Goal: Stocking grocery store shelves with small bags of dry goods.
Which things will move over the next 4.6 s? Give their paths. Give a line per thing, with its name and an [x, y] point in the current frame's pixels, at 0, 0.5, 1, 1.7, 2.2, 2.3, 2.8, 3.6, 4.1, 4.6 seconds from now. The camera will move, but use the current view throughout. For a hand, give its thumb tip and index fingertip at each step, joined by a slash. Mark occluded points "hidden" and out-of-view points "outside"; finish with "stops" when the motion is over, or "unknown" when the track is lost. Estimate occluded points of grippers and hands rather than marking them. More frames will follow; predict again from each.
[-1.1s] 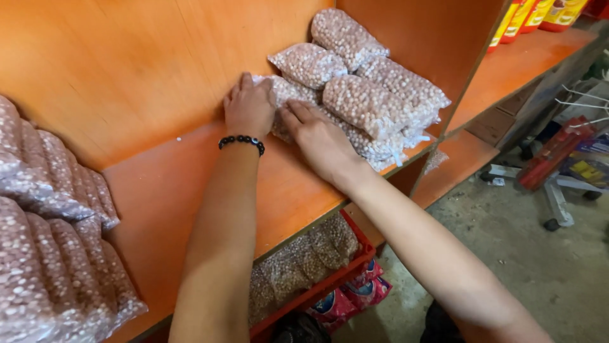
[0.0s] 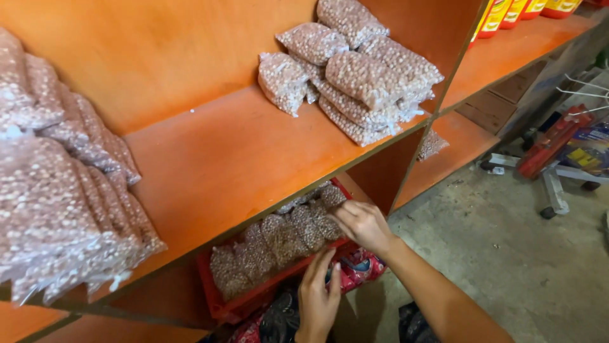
small clear bag of beans: [282, 238] [282, 238] [277, 239] [278, 243] [280, 251] [281, 254] [280, 268] [341, 252] [351, 216] [350, 130]
left hand: [335, 265]/[330, 250] [284, 265]/[278, 260] [281, 259]/[273, 253] [281, 266]/[275, 258] [271, 263]/[273, 257] [270, 263]/[276, 256] [268, 259]/[282, 254] [327, 265]/[334, 252] [348, 246]/[319, 204] [332, 124]/[318, 99]
right hand: [333, 222]/[336, 218] [314, 257]/[301, 250] [306, 258]/[290, 245] [297, 264]/[280, 247] [297, 265]/[282, 251] [296, 265]/[281, 252] [300, 278]/[281, 267] [370, 265]/[350, 248] [394, 232]/[381, 217] [402, 140]/[379, 122]

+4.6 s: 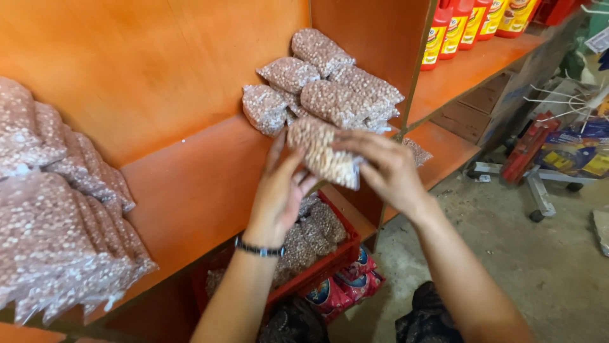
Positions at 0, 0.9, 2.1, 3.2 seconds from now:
small clear bag of beans: [324, 152] [365, 75] [365, 74] [358, 41]
left hand: [299, 149]/[289, 127] [342, 63]/[331, 40] [368, 97]/[365, 64] [333, 23]/[341, 31]
right hand: [360, 159]/[337, 145] [386, 69]/[379, 56] [389, 39]/[383, 28] [364, 88]/[386, 43]

